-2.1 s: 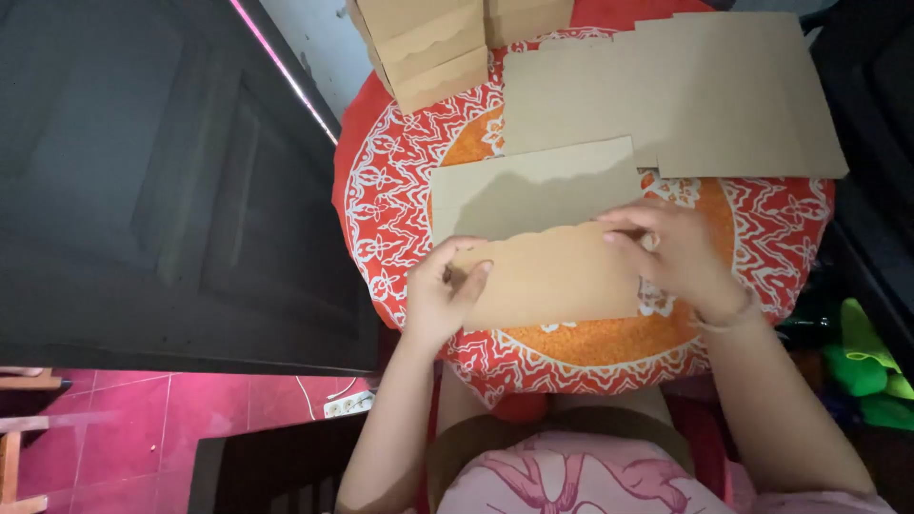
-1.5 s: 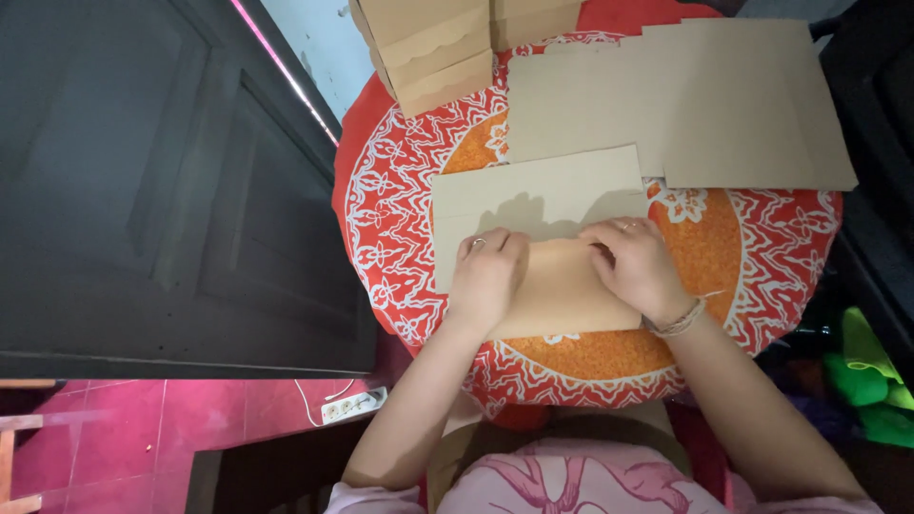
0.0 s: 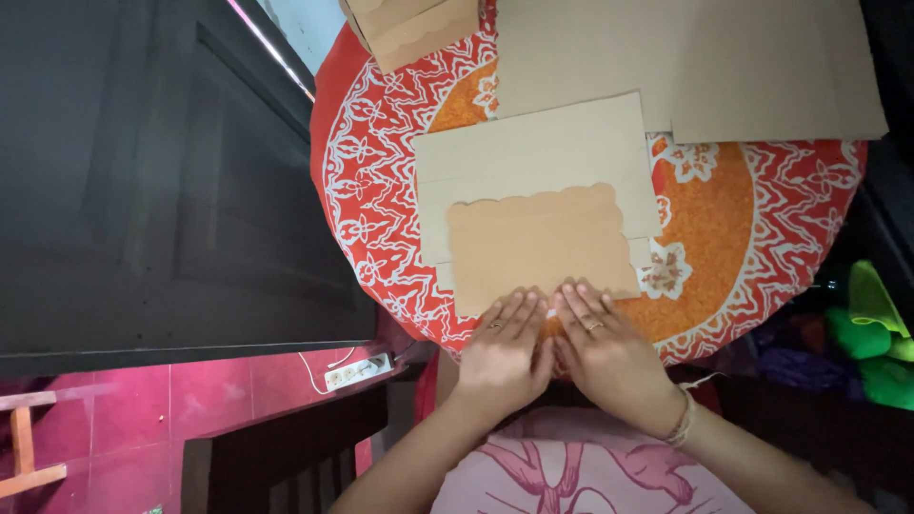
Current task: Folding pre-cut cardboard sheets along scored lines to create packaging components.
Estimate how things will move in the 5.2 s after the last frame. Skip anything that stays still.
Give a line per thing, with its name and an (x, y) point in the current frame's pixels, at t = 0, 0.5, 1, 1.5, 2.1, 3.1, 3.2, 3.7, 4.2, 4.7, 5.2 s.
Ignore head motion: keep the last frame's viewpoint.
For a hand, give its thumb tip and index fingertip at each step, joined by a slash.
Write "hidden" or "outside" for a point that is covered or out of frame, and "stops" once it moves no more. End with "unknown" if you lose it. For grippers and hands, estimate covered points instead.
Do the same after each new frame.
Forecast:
scalloped brown cardboard box blank: (537, 214) (536, 212) (537, 212) (535, 212) (535, 211) (538, 267) (542, 269) (555, 243) (528, 230) (532, 180) (527, 162)
left hand: (548, 338)/(543, 302) (531, 340)/(521, 303) (503, 332)/(500, 306) (541, 328)/(540, 304) (491, 315)/(434, 253) (499, 411)/(502, 320) (489, 376)/(453, 301) (474, 291)/(475, 279) (441, 269)/(432, 264) (470, 239)/(427, 204) (519, 193)/(489, 143)
right hand: (558, 337)/(556, 298) (567, 333)/(570, 299) (602, 326)/(591, 298) (562, 330)/(552, 305) (600, 302)/(631, 235) (643, 426)/(602, 318) (632, 408)/(620, 307) (638, 309)/(647, 247) (613, 399)/(592, 335) (627, 209)/(639, 219) (548, 195)/(563, 121)

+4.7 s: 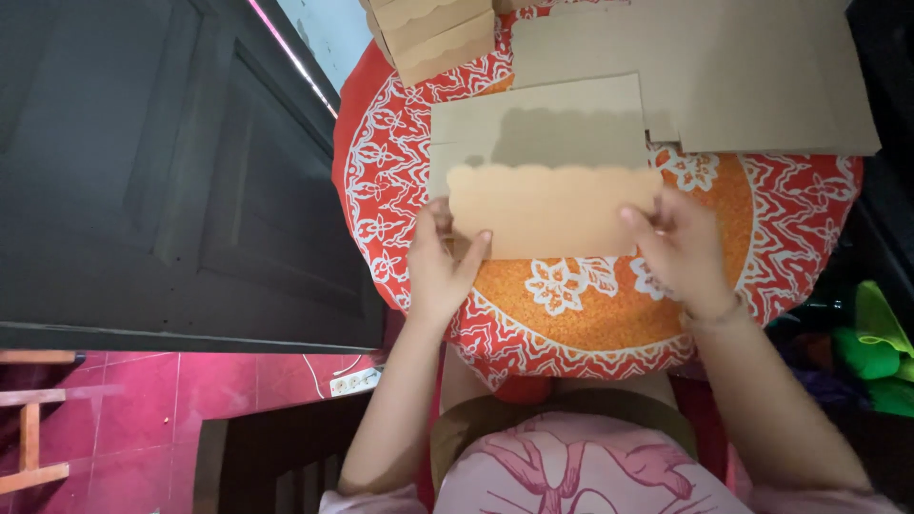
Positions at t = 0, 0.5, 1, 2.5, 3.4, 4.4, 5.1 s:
scalloped brown cardboard box blank: (546, 183) (540, 170) (538, 169) (540, 156) (542, 169) stops
left hand: (486, 236)/(446, 203) (532, 197)/(505, 151) (510, 189)/(478, 155) (534, 214)/(530, 175) (522, 230)/(513, 177) (512, 217)/(513, 178) (489, 220)/(467, 178)
right hand: (634, 212)/(646, 222) (559, 201)/(574, 133) (550, 200)/(561, 153) (545, 210)/(534, 182) (558, 233)/(571, 177) (558, 217)/(556, 182) (599, 216)/(598, 172)

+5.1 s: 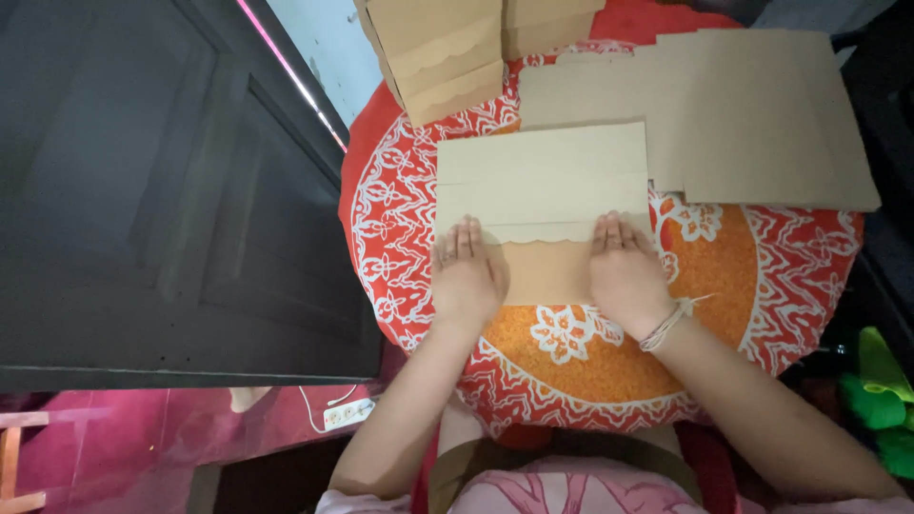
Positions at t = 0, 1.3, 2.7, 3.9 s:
scalloped brown cardboard box blank: (544, 214) (546, 216) (580, 285) (579, 225)
left hand: (493, 265)/(472, 223) (481, 265)/(436, 217) (507, 237)/(503, 219) (510, 343)/(511, 322)
right hand: (602, 263)/(601, 221) (619, 216)/(629, 206) (612, 209)/(616, 175) (705, 348)/(679, 295)

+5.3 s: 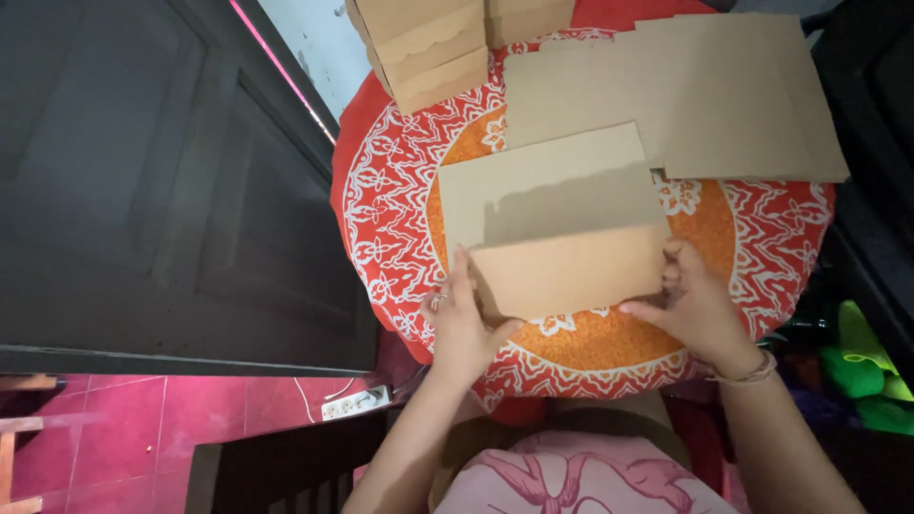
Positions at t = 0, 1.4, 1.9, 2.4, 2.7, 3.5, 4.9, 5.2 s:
scalloped brown cardboard box blank: (557, 231) (566, 271) (564, 273) (563, 273) (564, 267) (572, 290) (505, 175) (501, 173)
left hand: (518, 329)/(455, 251) (530, 215)/(532, 186) (545, 224)/(506, 181) (545, 226)/(522, 179) (528, 233)/(488, 184) (475, 248)/(489, 215) (398, 201)/(443, 176) (468, 220)/(462, 195)
right hand: (626, 311)/(655, 251) (583, 190)/(582, 195) (561, 222)/(574, 173) (554, 217)/(558, 177) (586, 224)/(605, 173) (634, 221)/(637, 164) (602, 118)/(574, 114) (571, 103)/(569, 100)

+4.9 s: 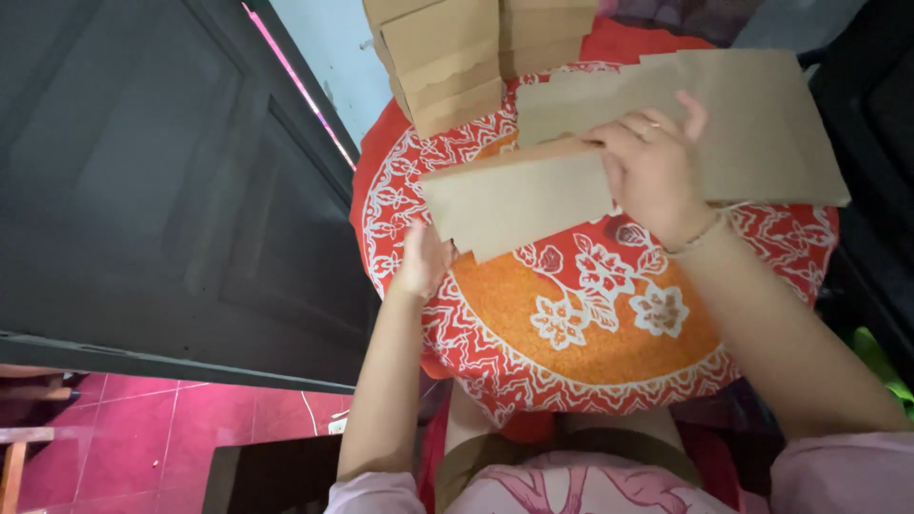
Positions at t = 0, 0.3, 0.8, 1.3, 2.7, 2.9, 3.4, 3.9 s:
scalloped brown cardboard box blank: (521, 197) (517, 196) (583, 269) (572, 257) (587, 260) (589, 260) (586, 265) (594, 263)
left hand: (419, 220)/(461, 197) (484, 240)/(478, 216) (515, 336)/(534, 312) (516, 297)/(456, 216) (602, 388)/(592, 316) (601, 396)/(584, 317) (532, 356)/(474, 299) (520, 328)/(455, 276)
right hand: (613, 146)/(587, 142) (584, 132)/(582, 129) (661, 248)/(650, 211) (590, 224)/(587, 181) (589, 359)/(592, 314) (597, 361)/(599, 314) (678, 331)/(717, 287) (706, 291)/(739, 255)

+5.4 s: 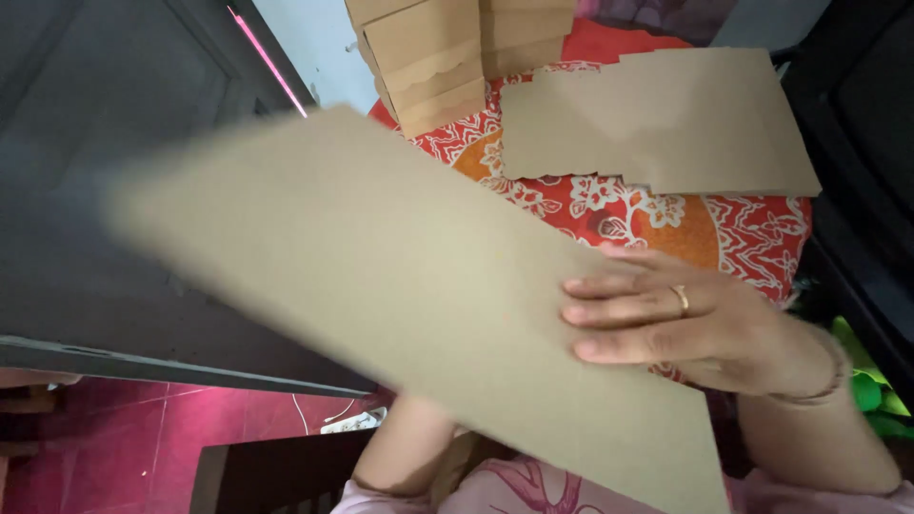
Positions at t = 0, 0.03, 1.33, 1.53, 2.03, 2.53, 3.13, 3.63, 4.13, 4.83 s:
scalloped brown cardboard box blank: (443, 300) (450, 312) (562, 130) (541, 177) (557, 222) (544, 246) (549, 260) (551, 263) (547, 266) (543, 265)
left hand: (746, 342)/(697, 230) (695, 332)/(638, 223) (365, 197)/(361, 216) (420, 211)/(411, 217) (453, 223)/(423, 196) (470, 241)/(439, 216) (540, 324)/(551, 295) (520, 329)/(529, 310) (505, 330)/(522, 318) (484, 328)/(507, 317)
right hand: (639, 342)/(590, 328) (649, 354)/(588, 353) (599, 236)/(595, 204) (607, 257)/(601, 211) (647, 203)/(659, 163) (583, 306)/(568, 288) (563, 322)/(550, 308) (582, 318)/(571, 319) (591, 320)/(588, 321) (636, 314)/(649, 296)

